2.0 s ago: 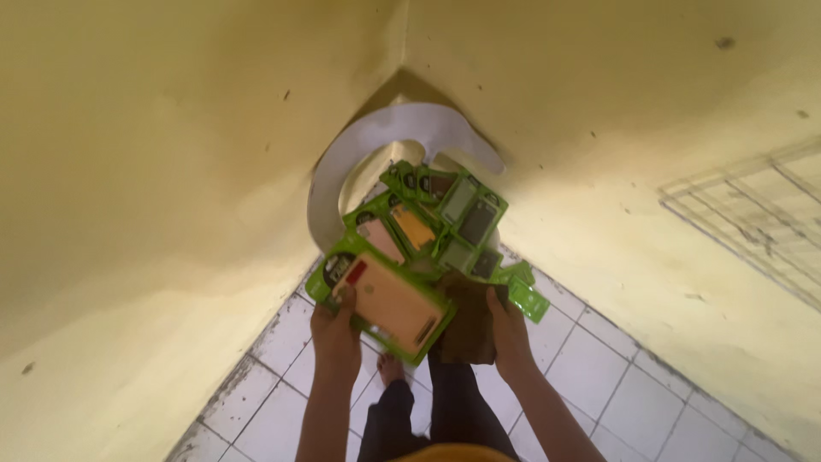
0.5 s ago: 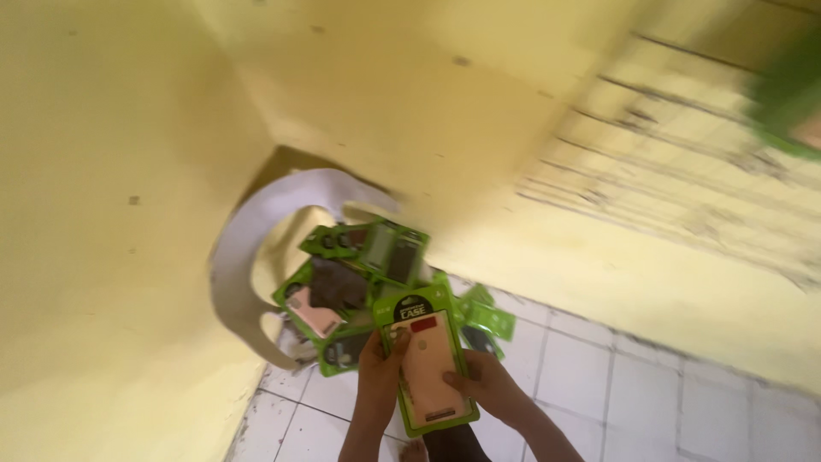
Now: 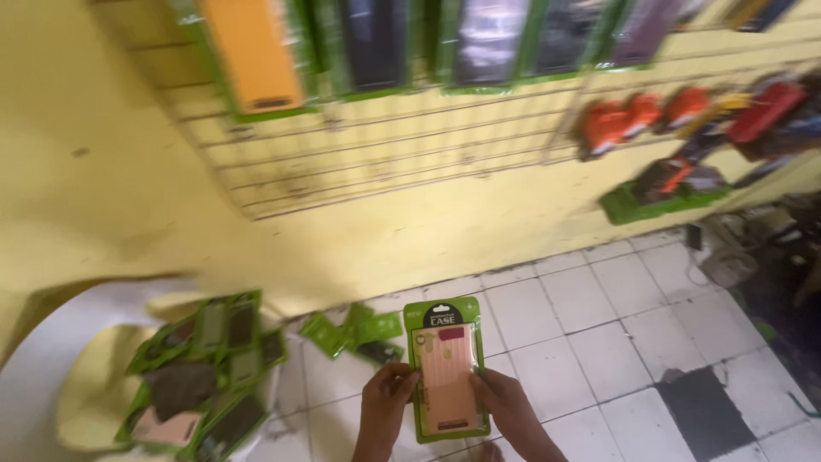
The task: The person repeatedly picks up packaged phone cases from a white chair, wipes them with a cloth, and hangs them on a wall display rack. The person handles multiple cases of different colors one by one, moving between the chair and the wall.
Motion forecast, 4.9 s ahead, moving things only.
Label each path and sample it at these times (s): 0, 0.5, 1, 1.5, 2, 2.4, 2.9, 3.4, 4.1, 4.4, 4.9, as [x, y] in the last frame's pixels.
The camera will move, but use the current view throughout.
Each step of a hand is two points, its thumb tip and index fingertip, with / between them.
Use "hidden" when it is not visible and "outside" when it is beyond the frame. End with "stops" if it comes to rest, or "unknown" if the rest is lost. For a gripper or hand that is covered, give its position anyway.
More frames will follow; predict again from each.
packaged pink phone case with red sticker: [448, 372] [572, 323] [686, 24] hidden hidden hidden hidden hidden hidden hidden hidden
left hand: [414, 377]/[415, 375] [542, 327]/[539, 324] [646, 88]/outside unknown
right hand: [474, 378]/[462, 381] [612, 322]/[589, 327] [670, 116]/[694, 33] unknown

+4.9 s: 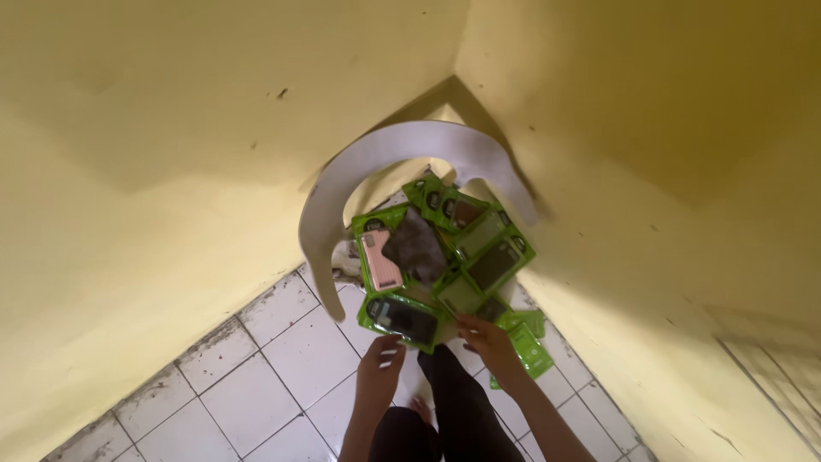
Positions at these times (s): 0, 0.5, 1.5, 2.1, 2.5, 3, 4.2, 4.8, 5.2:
packaged pink ribbed phone case: [380, 257] [388, 242] [420, 261] [398, 339] [408, 205] [398, 317] [329, 263] [285, 254] [354, 292]
dark brown wiping cloth: [417, 248] [418, 225] [487, 274] [445, 213] [316, 297] [476, 377] [280, 307] [371, 360] [448, 303]
left hand: [401, 350]/[400, 339] [398, 270]/[367, 255] [414, 283]/[411, 257] [397, 269]/[446, 266] [349, 191]/[406, 181] [361, 245]/[385, 206] [289, 268]/[343, 238] [244, 228]/[301, 215] [332, 280]/[352, 276]
right hand: [465, 331]/[460, 316] [433, 260]/[445, 234] [507, 308]/[502, 281] [395, 289]/[415, 157] [345, 368]/[342, 270] [494, 380]/[504, 348] [277, 389]/[281, 299] [389, 389]/[401, 349] [454, 289]/[461, 290]

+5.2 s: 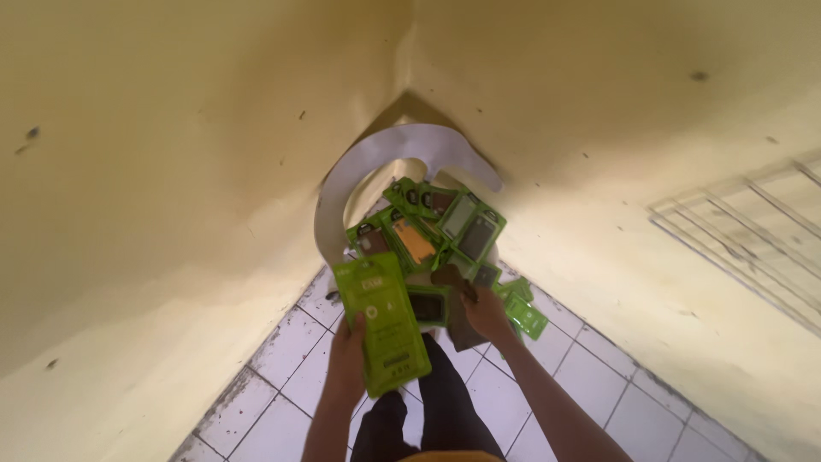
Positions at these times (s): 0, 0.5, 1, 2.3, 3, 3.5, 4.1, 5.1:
packaged pink ribbed phone case: [382, 323] [394, 345] [414, 318] outside outside hidden hidden hidden
dark brown wiping cloth: [459, 308] [422, 271] [418, 245] stops
left hand: [359, 317]/[373, 308] [371, 340]/[376, 332] [390, 312]/[395, 303] outside outside unknown
right hand: [462, 295]/[467, 293] [434, 274]/[438, 273] [452, 289]/[445, 294] outside outside unknown

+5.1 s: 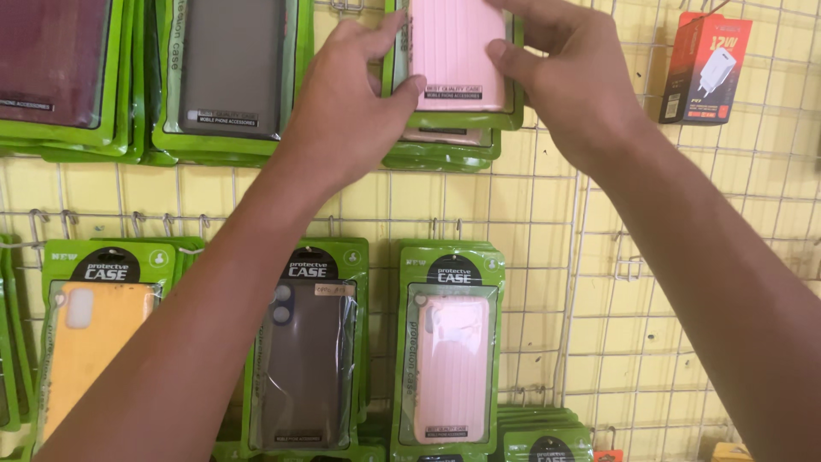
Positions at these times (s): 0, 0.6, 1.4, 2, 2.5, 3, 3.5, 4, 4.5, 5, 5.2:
packaged pink ribbed phone case: [455, 32] [451, 50] hidden hidden hidden hidden hidden hidden hidden hidden hidden
left hand: [420, 87]/[397, 8] [415, 137]/[407, 57] outside unknown
right hand: [493, 50]/[485, 5] [483, 109]/[482, 44] outside unknown

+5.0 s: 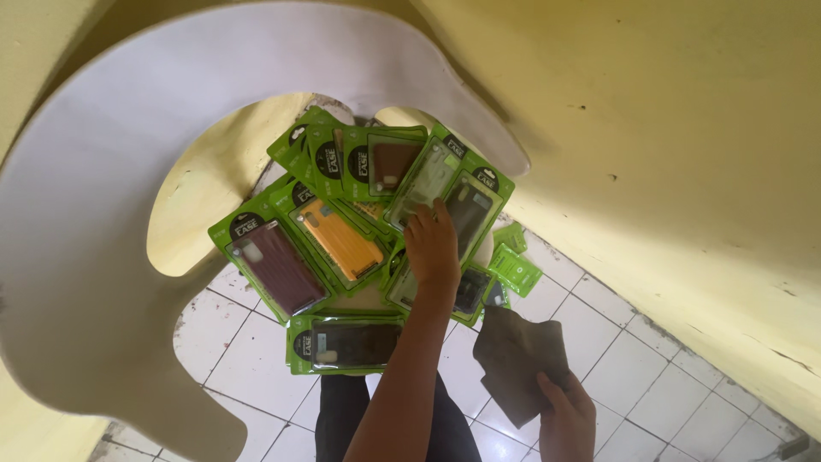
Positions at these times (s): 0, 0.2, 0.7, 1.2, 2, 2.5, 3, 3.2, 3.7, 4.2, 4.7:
packaged black phone case: [468, 216] [468, 216] [468, 216] [388, 456] hidden hidden hidden hidden hidden hidden outside
dark brown wiping cloth: [521, 362] [521, 364] [525, 367] outside hidden outside hidden hidden hidden hidden [403, 439]
packaged pale green phone case: [427, 181] [428, 181] [431, 185] [417, 200] stops
left hand: [437, 234]/[430, 200] [437, 241]/[423, 208] [447, 251]/[433, 220] outside/[373, 404] unknown
right hand: [545, 380]/[542, 364] [545, 379]/[544, 363] [545, 385]/[543, 365] outside unknown

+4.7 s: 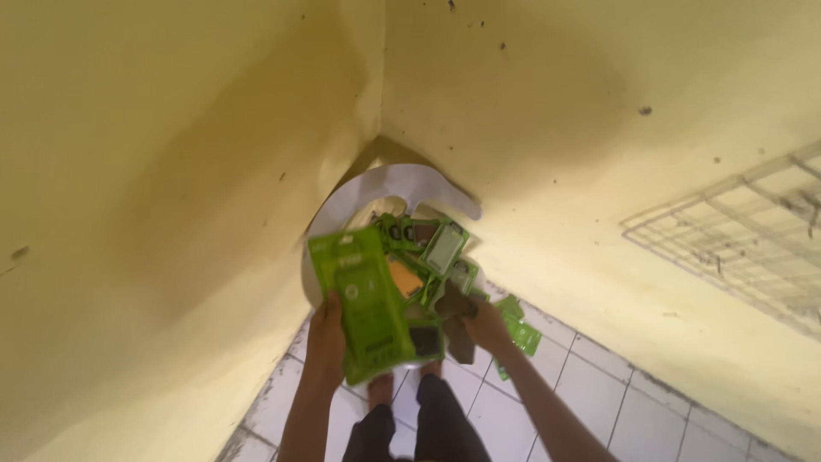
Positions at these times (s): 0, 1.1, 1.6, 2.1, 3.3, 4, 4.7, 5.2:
packaged black phone case: [363, 304] [456, 330] [582, 410] outside outside hidden hidden hidden
dark brown wiping cloth: [457, 321] [419, 278] stops
left hand: [331, 294]/[351, 292] [463, 339]/[446, 307] [543, 408]/[534, 372] outside outside unknown
right hand: [462, 314]/[462, 303] [472, 324]/[460, 320] [618, 403]/[593, 386] outside outside unknown

